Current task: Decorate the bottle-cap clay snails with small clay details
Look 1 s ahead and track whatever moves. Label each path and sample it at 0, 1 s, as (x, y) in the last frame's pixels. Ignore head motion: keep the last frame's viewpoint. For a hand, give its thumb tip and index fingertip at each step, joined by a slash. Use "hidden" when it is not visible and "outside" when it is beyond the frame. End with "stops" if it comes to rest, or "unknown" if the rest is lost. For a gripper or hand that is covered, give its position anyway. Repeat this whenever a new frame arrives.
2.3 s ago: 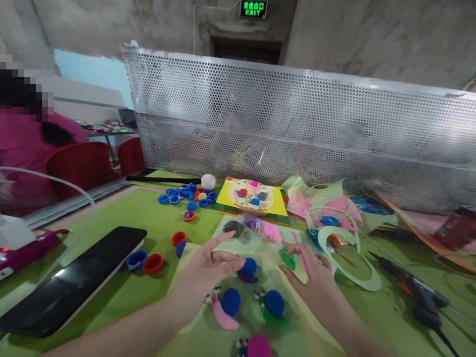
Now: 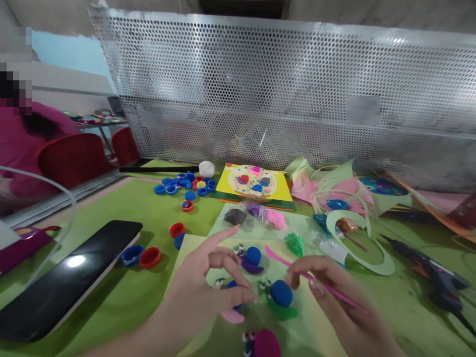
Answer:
pink plastic sculpting tool: (312, 280) (316, 289)
left hand: (258, 290)/(236, 226) (260, 293)/(246, 241)
right hand: (309, 274)/(295, 277) (326, 283)/(307, 302)

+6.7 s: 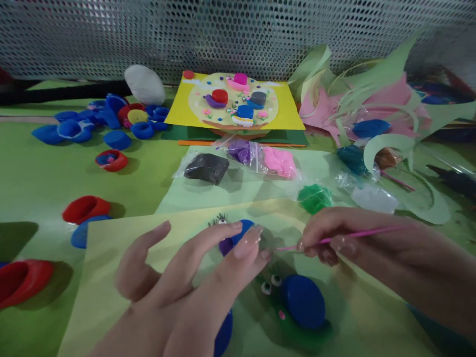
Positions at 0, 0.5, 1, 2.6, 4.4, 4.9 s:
pink plastic sculpting tool: (341, 238) (351, 248) (361, 254) (360, 272) (347, 241) (347, 241)
right hand: (318, 240)/(310, 261) (315, 256)/(318, 266) (313, 261)/(317, 274) (314, 267)/(318, 291) (302, 243)/(309, 267) (303, 246)/(313, 270)

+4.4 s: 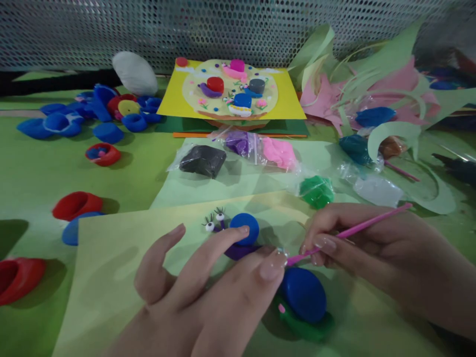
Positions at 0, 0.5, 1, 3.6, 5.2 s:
pink plastic sculpting tool: (350, 232) (350, 232) (355, 236) (339, 222) hidden
right hand: (302, 235)/(309, 260) (304, 238)/(313, 263) (311, 235)/(303, 247) (321, 230)/(299, 234) (324, 245)/(281, 249)

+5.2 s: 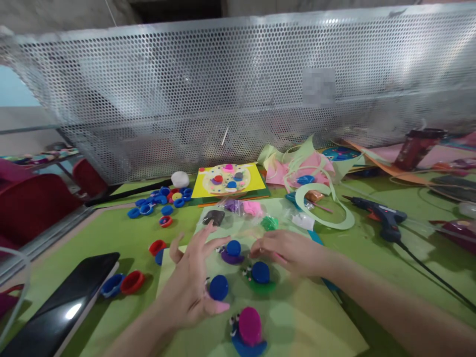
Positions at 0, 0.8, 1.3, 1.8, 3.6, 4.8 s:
left hand: (222, 302)/(215, 226) (212, 273)/(212, 224) unknown
right hand: (269, 248)/(252, 254) (272, 237)/(258, 235) (273, 236)/(261, 234) (265, 237)/(262, 227) (263, 226)/(262, 217) (284, 200)/(286, 192)

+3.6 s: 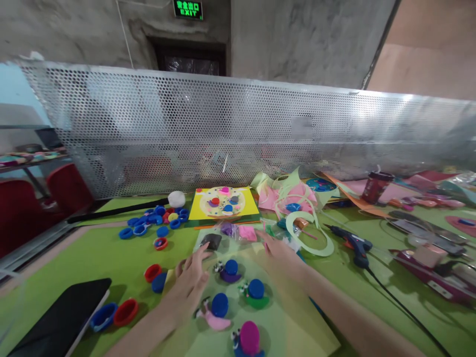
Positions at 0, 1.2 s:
left hand: (210, 267)/(209, 245) (212, 275)/(209, 266)
right hand: (258, 251)/(257, 242) (277, 227)/(279, 220)

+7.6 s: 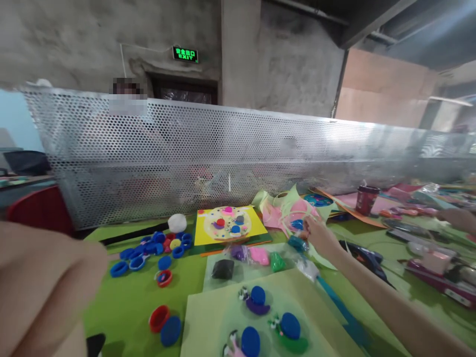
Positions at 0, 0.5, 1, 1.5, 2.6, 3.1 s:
pink plastic sculpting tool: hidden hidden hidden (299, 252) (301, 322) (323, 328)
small bag of blue clay: (297, 225) (296, 226) (304, 220) (273, 262) (274, 303) (283, 314)
right hand: (299, 229)/(300, 223) (296, 224)/(298, 217) (301, 218)/(303, 210) (283, 266)/(278, 248) (295, 344)/outside (307, 337)/(315, 351)

